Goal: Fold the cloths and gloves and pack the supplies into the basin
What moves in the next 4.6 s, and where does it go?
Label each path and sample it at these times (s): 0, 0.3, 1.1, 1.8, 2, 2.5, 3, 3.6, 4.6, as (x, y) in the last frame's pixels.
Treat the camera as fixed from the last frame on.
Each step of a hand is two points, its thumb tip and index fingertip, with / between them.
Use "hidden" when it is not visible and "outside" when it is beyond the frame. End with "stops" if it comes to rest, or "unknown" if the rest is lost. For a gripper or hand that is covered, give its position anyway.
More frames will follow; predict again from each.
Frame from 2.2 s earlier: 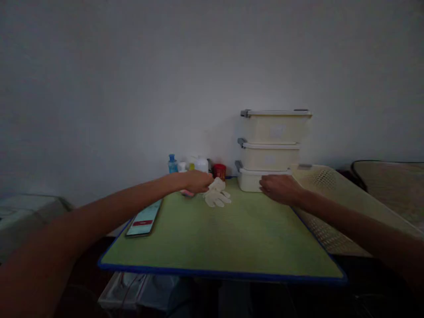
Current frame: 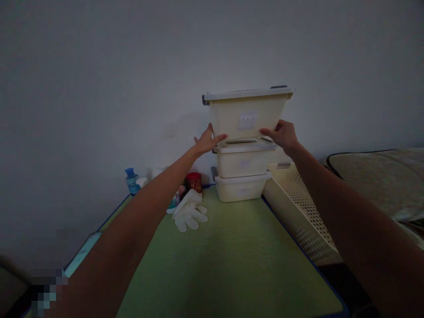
cream plastic storage basin: (247, 119) (236, 109) (199, 229) (191, 290) (191, 291) (189, 292) (186, 292) hidden (186, 292)
white box lid with grey handle: (247, 94) (237, 76) (202, 179) (194, 233) (195, 234) (192, 235) (188, 238) stops
right hand: (259, 130)/(264, 127) (249, 126)/(255, 121) (219, 231)/(232, 206) (214, 283)/(219, 242) (215, 285)/(219, 248) (233, 206)/(229, 195) (224, 214)/(220, 200) (230, 215)/(222, 199) (229, 212)/(222, 196)

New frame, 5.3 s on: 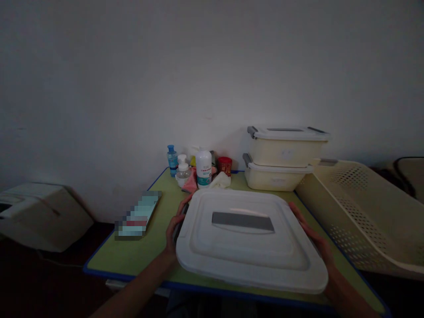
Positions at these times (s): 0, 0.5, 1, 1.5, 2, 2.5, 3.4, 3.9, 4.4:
cream plastic storage basin: (248, 285) (236, 237) stops
white box lid with grey handle: (245, 231) (244, 231) (244, 231) (244, 227) (282, 142) (292, 129) (289, 131) stops
left hand: (182, 212)/(190, 197) (179, 210)/(186, 199) (182, 261)/(183, 219) (185, 253)/(184, 217) (238, 159)/(226, 140) (268, 129)/(262, 135) (267, 131)/(257, 137) (267, 132)/(258, 137) (250, 121)/(244, 122)
right hand: (297, 217)/(285, 201) (301, 219)/(291, 204) (322, 279)/(314, 239) (315, 281)/(315, 238) (343, 167)/(347, 143) (334, 130)/(327, 130) unknown

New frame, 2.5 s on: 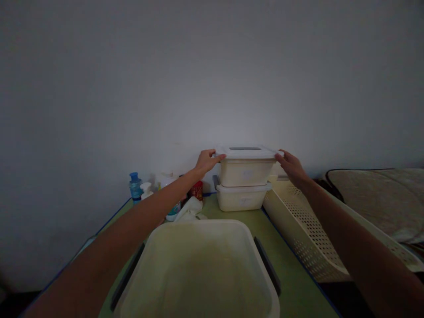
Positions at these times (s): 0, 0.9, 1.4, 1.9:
left hand: (225, 154)/(221, 159) (227, 154)/(219, 160) (226, 155)/(219, 160) (209, 147)/(206, 147)

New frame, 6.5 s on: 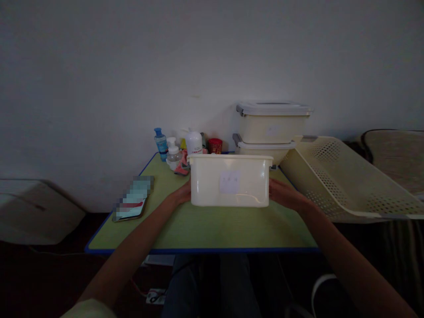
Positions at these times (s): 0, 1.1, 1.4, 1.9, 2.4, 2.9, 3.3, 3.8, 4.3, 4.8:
cream plastic storage basin: (230, 180) (238, 180) (259, 180) (277, 182) (281, 182) (280, 176) stops
right hand: (264, 179)/(255, 181) (257, 182)/(256, 176) (280, 184)/(277, 177) (294, 194)/(299, 180) (302, 201)/(298, 190) (300, 196)/(298, 184) (299, 197)/(297, 188) (295, 216)/(289, 211) (215, 202)/(209, 193) (206, 192)/(206, 181)

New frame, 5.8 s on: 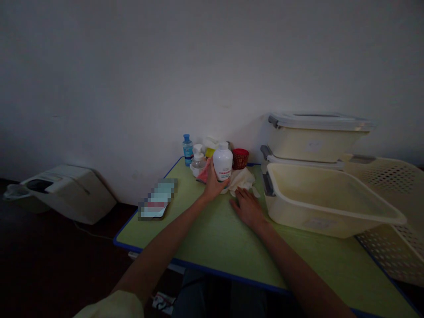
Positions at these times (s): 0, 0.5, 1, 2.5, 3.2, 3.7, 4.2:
white bottle with teal label: (223, 166) (225, 174) (225, 175) (221, 182) (222, 187) (221, 187) (224, 185)
left hand: (229, 179)/(214, 156) (233, 187)/(213, 162) (218, 176)/(222, 170) (213, 175)/(222, 182) (213, 173)/(225, 177) stops
right hand: (232, 200)/(235, 191) (232, 200)/(235, 190) (230, 203)/(233, 181) (225, 202)/(229, 181) (225, 207)/(227, 183) (220, 212)/(226, 182) (223, 208)/(231, 180)

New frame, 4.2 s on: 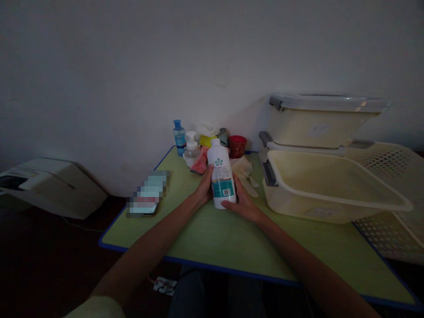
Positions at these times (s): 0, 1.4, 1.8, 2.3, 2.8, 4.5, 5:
white bottle with teal label: (221, 176) (226, 175) (225, 174) (220, 177) (223, 177) (214, 188) (213, 187)
left hand: (212, 162)/(221, 167) (228, 183)/(219, 162) (223, 182)/(222, 169) (209, 163)/(226, 168) (210, 164)/(224, 167) (190, 153)/(198, 159) unknown
right hand: (221, 201)/(229, 170) (225, 200)/(233, 172) (224, 200)/(234, 172) (227, 198)/(228, 173) (225, 200)/(233, 169) (225, 209)/(223, 177) (222, 215)/(220, 180)

